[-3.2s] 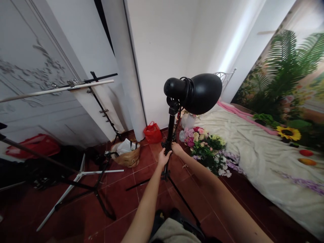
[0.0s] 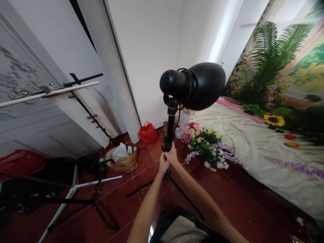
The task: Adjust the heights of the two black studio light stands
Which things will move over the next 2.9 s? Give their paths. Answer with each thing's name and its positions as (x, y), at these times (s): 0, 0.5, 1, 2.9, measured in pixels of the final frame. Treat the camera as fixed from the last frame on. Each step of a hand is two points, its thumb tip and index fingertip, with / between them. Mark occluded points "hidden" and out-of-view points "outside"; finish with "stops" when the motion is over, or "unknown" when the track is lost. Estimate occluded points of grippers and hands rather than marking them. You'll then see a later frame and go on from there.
black studio light stand with lamp head: (171, 125) (173, 110) (173, 98) (170, 99)
right hand: (166, 151)/(167, 142) (163, 139)/(167, 133) (161, 132)/(167, 125) (173, 144)/(174, 144)

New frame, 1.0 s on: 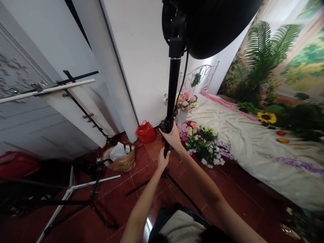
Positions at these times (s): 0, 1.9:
right hand: (160, 129)/(165, 123) (171, 142)/(172, 142)

